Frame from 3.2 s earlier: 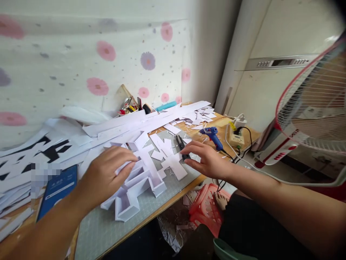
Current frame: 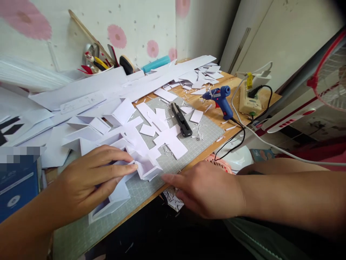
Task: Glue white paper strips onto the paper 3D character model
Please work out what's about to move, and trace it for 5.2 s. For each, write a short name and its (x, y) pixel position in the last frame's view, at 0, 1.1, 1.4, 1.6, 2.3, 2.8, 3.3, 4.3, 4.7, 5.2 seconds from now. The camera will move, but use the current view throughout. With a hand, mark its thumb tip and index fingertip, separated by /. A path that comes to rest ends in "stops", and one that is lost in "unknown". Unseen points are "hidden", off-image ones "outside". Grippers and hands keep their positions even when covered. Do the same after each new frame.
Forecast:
right hand: (183, 194)/(163, 183) (181, 174)/(163, 172) (184, 189)/(170, 178) (171, 230)/(157, 182) (173, 197)/(152, 181) (172, 198)/(153, 179) (172, 206)/(153, 186) (144, 221)/(164, 203) (139, 212)/(156, 194) (167, 129)/(174, 133)

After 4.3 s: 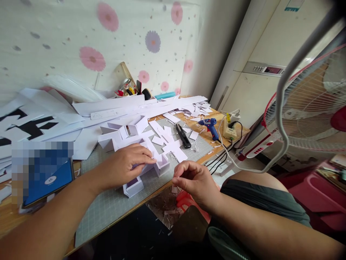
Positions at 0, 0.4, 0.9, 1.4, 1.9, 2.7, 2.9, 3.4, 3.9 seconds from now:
right hand: (169, 182)/(178, 179) (181, 159)/(182, 160) (189, 132)/(188, 137) (194, 138)/(198, 138) (195, 143)/(196, 143) (197, 145)/(203, 142) (196, 145)/(201, 143) (199, 136)/(193, 141) (198, 142)/(200, 145)

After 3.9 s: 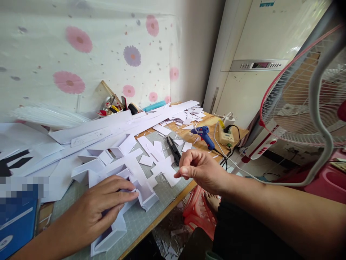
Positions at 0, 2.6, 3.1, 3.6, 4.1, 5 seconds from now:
small white rectangular paperboard piece: (187, 147) (190, 146) (156, 175) (152, 182) stops
left hand: (118, 199)/(139, 197) (118, 200)/(140, 197) (115, 203)/(137, 199) (120, 201)/(141, 198) (121, 199)/(141, 198) (150, 183)/(148, 183)
right hand: (181, 172)/(188, 171) (190, 146)/(184, 140) (162, 171)/(147, 171) (157, 179)/(149, 180) (156, 178)/(149, 182) (158, 180)/(149, 186)

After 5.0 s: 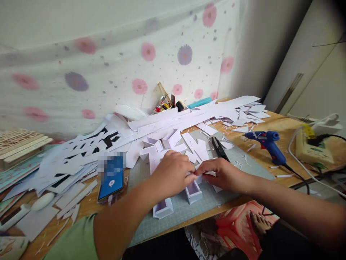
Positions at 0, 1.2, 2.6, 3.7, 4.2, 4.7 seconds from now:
black utility knife: (220, 149) (220, 149) (227, 166) (210, 170) (212, 182) (215, 185)
small white rectangular paperboard piece: (197, 177) (197, 161) (194, 169) (197, 183) (195, 181) (197, 188)
left hand: (196, 177)/(193, 176) (197, 168)/(197, 148) (200, 181)/(187, 153) (201, 194)/(188, 159) (201, 200)/(188, 161) (199, 204)/(189, 164)
right hand: (203, 176)/(195, 179) (200, 162)/(205, 164) (219, 175)/(218, 169) (214, 171)/(214, 170) (212, 173)/(216, 176) (212, 174)/(217, 177)

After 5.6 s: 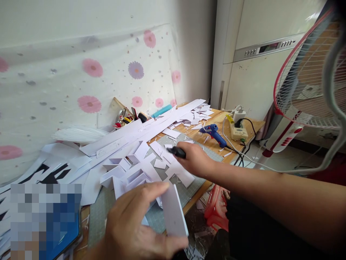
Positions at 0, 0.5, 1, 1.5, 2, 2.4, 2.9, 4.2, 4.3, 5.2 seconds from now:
black utility knife: (178, 152) (180, 166) (181, 164) (176, 177) (177, 174) (175, 170) (177, 174) (174, 167) (178, 168) (178, 169)
small white rectangular paperboard piece: (174, 212) (160, 180) (164, 176) (161, 181) (157, 182) (160, 187) (160, 190) (157, 185) (159, 182) (163, 192)
left hand: (177, 222)/(161, 185) (164, 186)/(157, 168) (163, 189)/(158, 162) (156, 177)/(166, 177) (157, 195)/(145, 184) (158, 201)/(144, 191) (159, 206)/(144, 197) (164, 195)/(157, 162) (161, 193)/(158, 160) (164, 206)/(159, 174)
right hand: (177, 158)/(179, 158) (165, 179)/(170, 178) (168, 179)/(171, 175) (171, 179)/(169, 179) (177, 175)/(175, 174) (177, 172)/(174, 172) (177, 172)/(173, 172) (160, 182)/(170, 185) (169, 178)/(174, 178) (181, 166)/(180, 166)

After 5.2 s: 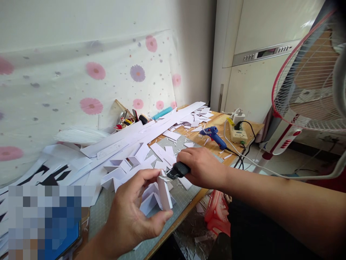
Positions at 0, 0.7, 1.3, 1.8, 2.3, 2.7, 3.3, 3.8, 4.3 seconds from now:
black utility knife: (178, 170) (181, 157) (177, 171) (177, 170) (179, 186) (182, 178) (180, 172) (180, 162) (182, 173)
small white rectangular paperboard piece: (164, 193) (162, 179) (160, 178) (163, 184) (161, 179) (160, 178) (162, 183) (167, 192) (163, 181)
left hand: (166, 207)/(161, 175) (164, 192)/(156, 165) (162, 190)/(157, 160) (161, 196)/(161, 164) (162, 194)/(159, 163) (164, 192)/(158, 162) (165, 197)/(158, 168) (168, 207)/(162, 173) (166, 194)/(160, 166)
right hand: (182, 167)/(181, 167) (172, 167)/(179, 168) (176, 173)/(186, 179) (175, 174)/(184, 177) (175, 194)/(184, 192) (177, 181)/(187, 185) (182, 171)/(176, 167) (183, 164)/(180, 161) (173, 195)/(177, 179)

